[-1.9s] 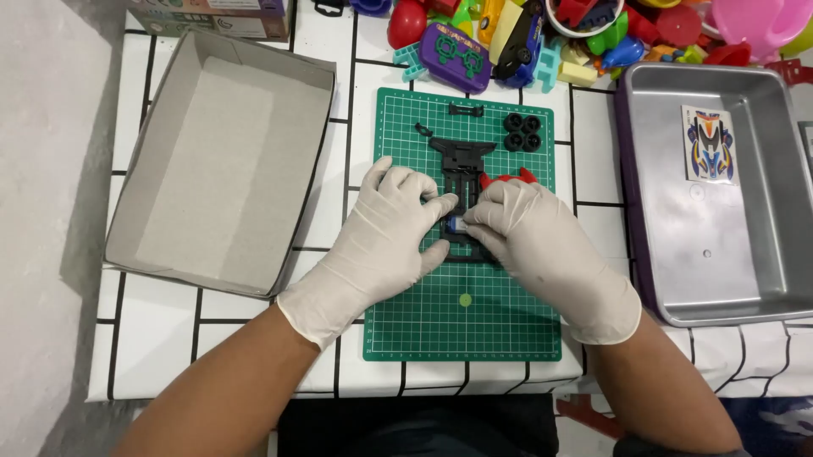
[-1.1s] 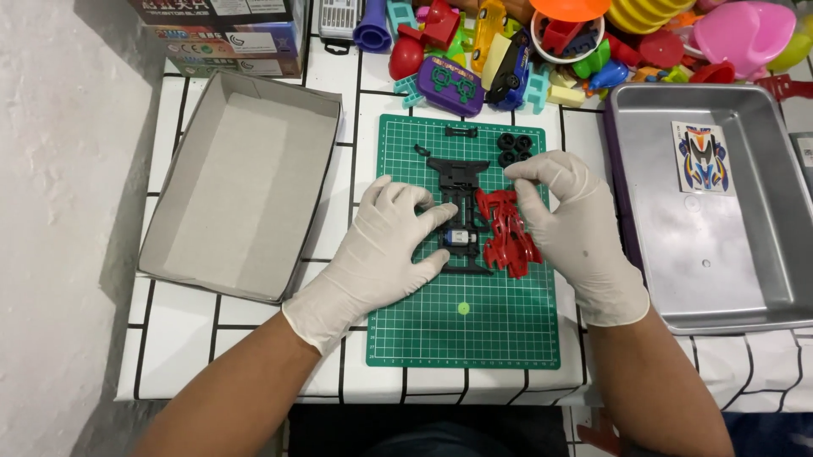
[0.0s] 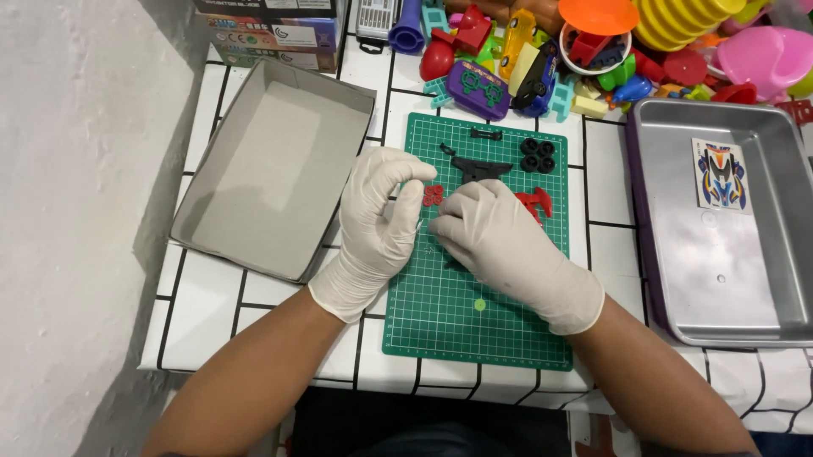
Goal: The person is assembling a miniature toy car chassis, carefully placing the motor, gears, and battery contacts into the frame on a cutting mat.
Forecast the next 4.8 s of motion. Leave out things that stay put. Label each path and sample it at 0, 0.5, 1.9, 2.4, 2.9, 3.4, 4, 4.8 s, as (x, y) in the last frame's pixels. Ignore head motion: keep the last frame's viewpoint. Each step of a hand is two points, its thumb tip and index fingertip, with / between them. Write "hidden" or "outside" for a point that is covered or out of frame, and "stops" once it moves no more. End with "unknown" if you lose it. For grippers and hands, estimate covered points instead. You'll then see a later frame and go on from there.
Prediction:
black toy wheel: (528, 164) (528, 164) (528, 164) (528, 164) (514, 155) (494, 142) (476, 162) (481, 167)
thin metal axle: (418, 227) hidden hidden hidden (621, 119) (561, 144) (498, 177) (497, 169)
left hand: (416, 179)/(434, 173) (411, 177)/(430, 172) (469, 189)/(455, 199) (528, 157)/(525, 154) (535, 173)/(534, 154) (509, 155)/(514, 122) (476, 166)/(481, 151) (480, 169)/(484, 162)
right hand: (442, 233)/(443, 234) (433, 222)/(442, 222) (487, 213)/(486, 194) (601, 137)/(611, 125) (625, 134)/(629, 124) (577, 157)/(567, 147) (510, 185)/(504, 174) (510, 180)/(501, 171)

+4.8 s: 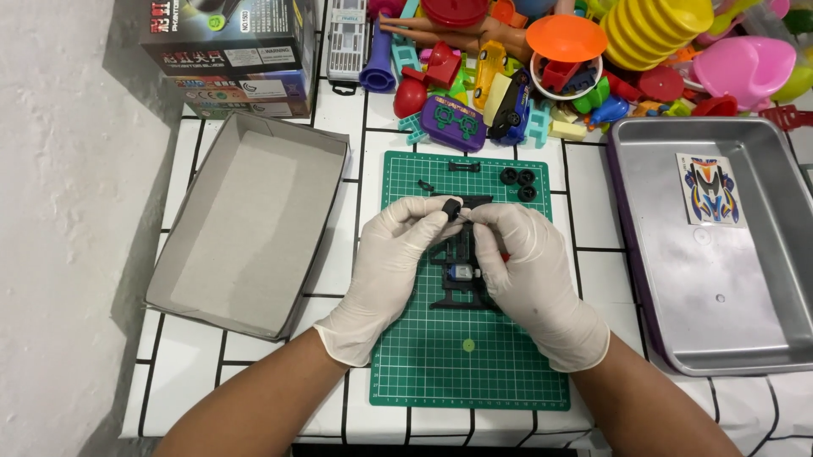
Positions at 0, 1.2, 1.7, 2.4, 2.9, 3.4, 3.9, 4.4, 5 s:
black toy car chassis: (460, 250) (460, 250) (460, 250) (460, 250) (465, 249) (459, 255) (422, 239) (408, 242) (375, 208)
black toy wheel: (451, 209) (459, 224) (461, 217) (535, 198) (566, 184) (571, 184) (550, 189) (481, 234) (509, 217)
thin metal axle: (465, 213) (471, 231) (478, 225) hidden hidden hidden (539, 167) hidden hidden
red toy car body shell: (518, 281) (518, 281) (518, 281) (518, 281) (518, 281) (518, 281) (518, 281) (494, 277) (515, 268)
left hand: (448, 214)/(452, 205) (462, 234)/(466, 207) (463, 230)/(461, 199) (459, 224)/(464, 179) (455, 234)/(462, 205) (443, 232)/(450, 202) (415, 221)/(415, 177) (396, 239)/(394, 190) (353, 196)/(342, 144)
right hand: (480, 222)/(469, 214) (487, 231)/(481, 240) (490, 226)/(481, 217) (537, 202)/(544, 186) (565, 183)/(574, 167) (572, 182)/(579, 167) (544, 187)/(548, 172) (482, 238)/(465, 232) (512, 216)/(494, 212)

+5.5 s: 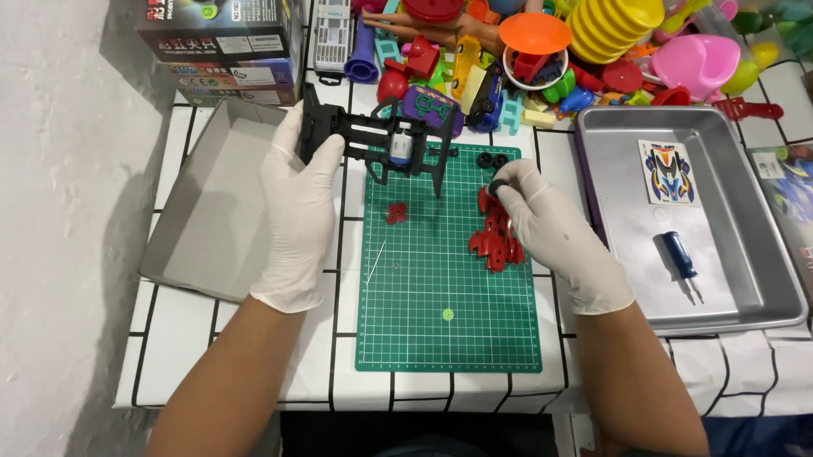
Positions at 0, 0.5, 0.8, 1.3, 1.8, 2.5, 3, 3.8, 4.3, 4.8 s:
black toy car chassis: (375, 140) (384, 154) (391, 161) (401, 165) (430, 167) (435, 182) (416, 191) (415, 217) (347, 180) (335, 178)
black toy wheel: (498, 188) (487, 193) (482, 198) (502, 170) (499, 166) (504, 187) (480, 206) (490, 190) (464, 238) (437, 241)
thin metal axle: hidden hidden hidden (500, 140) (487, 141) (498, 153) (474, 170) (468, 158) (447, 202) (417, 208)
left hand: (345, 134)/(311, 90) (355, 155)/(320, 114) (366, 158)/(331, 119) (378, 163)/(342, 132) (413, 179)/(378, 132) (409, 184)/(359, 122) (388, 181)/(355, 131) (445, 231)/(434, 155) (373, 161)/(385, 148) (366, 153)/(371, 150)
right hand: (508, 195)/(495, 191) (491, 195)/(480, 194) (484, 195)/(473, 191) (505, 172)/(505, 159) (500, 164)/(501, 156) (501, 180)/(511, 174) (475, 197)/(485, 193) (490, 186)/(492, 178) (456, 238)/(464, 225) (432, 239)/(433, 228)

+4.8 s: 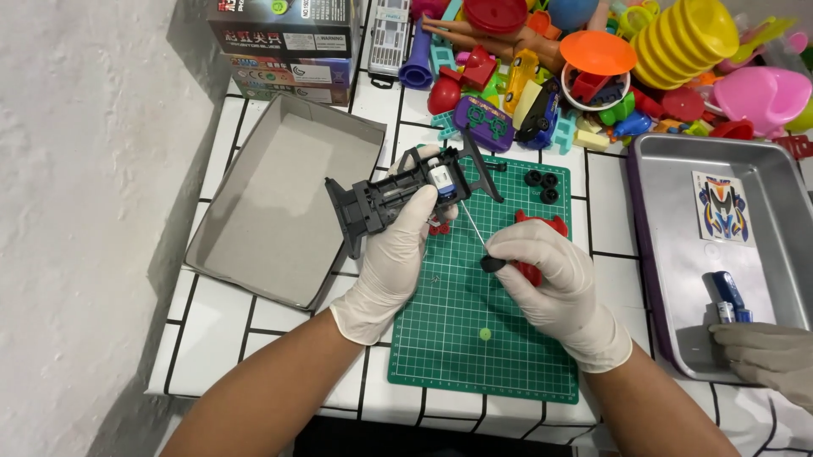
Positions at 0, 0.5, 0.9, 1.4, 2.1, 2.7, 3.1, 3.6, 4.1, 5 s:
black toy car chassis: (406, 193) (409, 194) (419, 201) (432, 209) (434, 210) (433, 207) (450, 211) (478, 212) (530, 187) (477, 366)
black toy wheel: (493, 263) (498, 258) (496, 256) (498, 250) (499, 248) (495, 237) (511, 221) (537, 214) (593, 202) (525, 353)
thin metal axle: (474, 227) (478, 225) (481, 224) (488, 223) (489, 220) (484, 207) (494, 191) (518, 184) (578, 163) (504, 336)
small lime green gear: (485, 334) (485, 334) (485, 334) (485, 334) (485, 334) (485, 334) (485, 334) (485, 334) (481, 330) (471, 322)
left hand: (439, 170)/(442, 166) (440, 180)/(444, 166) (451, 180)/(461, 176) (469, 211)/(458, 155) (472, 211)/(461, 160) (473, 204)/(463, 159) (497, 234)/(472, 166) (524, 263)/(500, 179) (485, 335)/(482, 324) (477, 333)/(478, 317)
right hand: (487, 261)/(490, 250) (492, 258)/(493, 246) (500, 249)/(502, 239) (502, 245)/(506, 235) (503, 245)/(507, 222) (497, 238)/(509, 214) (512, 222)/(516, 200) (540, 214)/(541, 199) (592, 194)/(601, 186) (531, 361)/(519, 353)

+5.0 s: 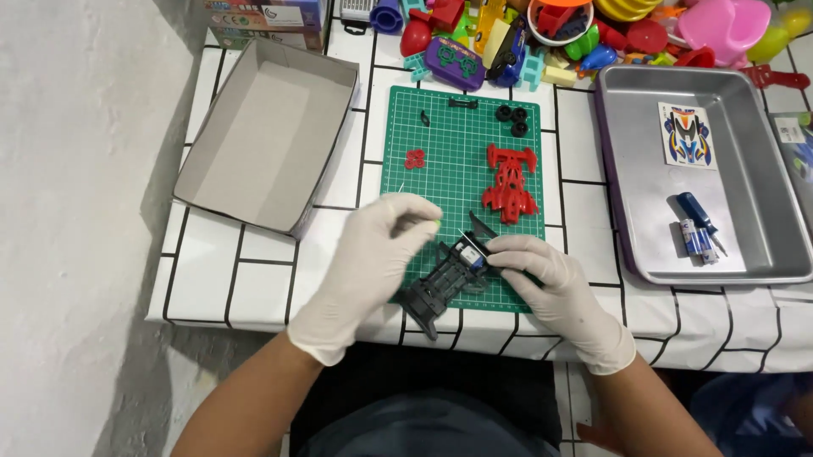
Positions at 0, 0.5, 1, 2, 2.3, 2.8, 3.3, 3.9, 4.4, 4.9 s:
black toy car chassis: (450, 275) (453, 273) (455, 272) (462, 278) (460, 278) (463, 280) (471, 283) (473, 273) (466, 266) (468, 277)
black toy wheel: (493, 260) (497, 274) (501, 274) (506, 271) (510, 271) (515, 274) (527, 276) (516, 257) (507, 245) (516, 258)
thin metal axle: (474, 246) (476, 255) (479, 257) (483, 252) (485, 253) (490, 258) (500, 262) (495, 243) (480, 234) (487, 247)
small lime green gear: (437, 223) (449, 227) (460, 230) (466, 233) (466, 238) (469, 242) (477, 245) (477, 231) (458, 225) (442, 220)
left hand: (443, 231)/(443, 217) (454, 238)/(462, 227) (452, 231)/(461, 221) (463, 235)/(471, 224) (462, 243)/(474, 233) (466, 244)/(479, 236) (474, 247)/(484, 239) (468, 232)/(480, 226) (452, 229)/(460, 216) (440, 220)/(441, 215)
right hand: (499, 268)/(488, 259) (503, 280)/(496, 266) (495, 283)/(506, 266) (501, 278)/(513, 262) (504, 281)/(517, 261) (510, 283)/(522, 265) (520, 283)/(530, 267) (514, 265)/(520, 249) (502, 253)/(511, 235) (512, 270)/(519, 249)

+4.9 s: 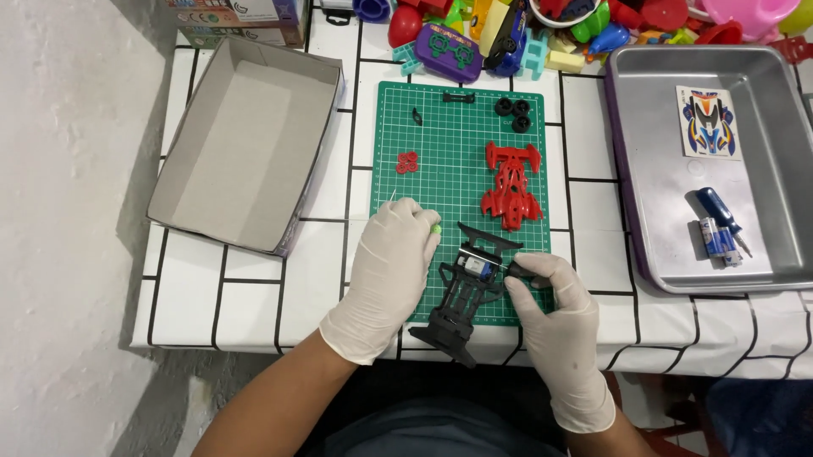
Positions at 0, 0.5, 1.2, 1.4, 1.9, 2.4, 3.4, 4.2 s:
black toy car chassis: (465, 292) (478, 289) (485, 296) (485, 297) (479, 309) (474, 313) (448, 259) (441, 180)
black toy wheel: (516, 270) (528, 267) (531, 279) (528, 283) (526, 287) (539, 301) (517, 255) (501, 156)
thin metal axle: (484, 259) (498, 256) (500, 270) (498, 273) (496, 280) (508, 292) (486, 243) (471, 154)
small lime green gear: (436, 230) (465, 242) (474, 259) hidden hidden hidden hidden hidden
left hand: (434, 230)/(435, 223) (465, 247)/(470, 238) (473, 266)/(473, 272) (469, 269)/(468, 270) (468, 275)/(474, 253) (463, 284)/(467, 259) (445, 235)/(441, 204) (440, 152)/(429, 127)
right hand: (512, 283)/(519, 261) (530, 277)/(532, 254) (532, 295)/(544, 272) (528, 298)/(541, 275) (529, 299)/(535, 276) (537, 313)/(547, 291) (510, 272)/(520, 236) (499, 162)/(502, 135)

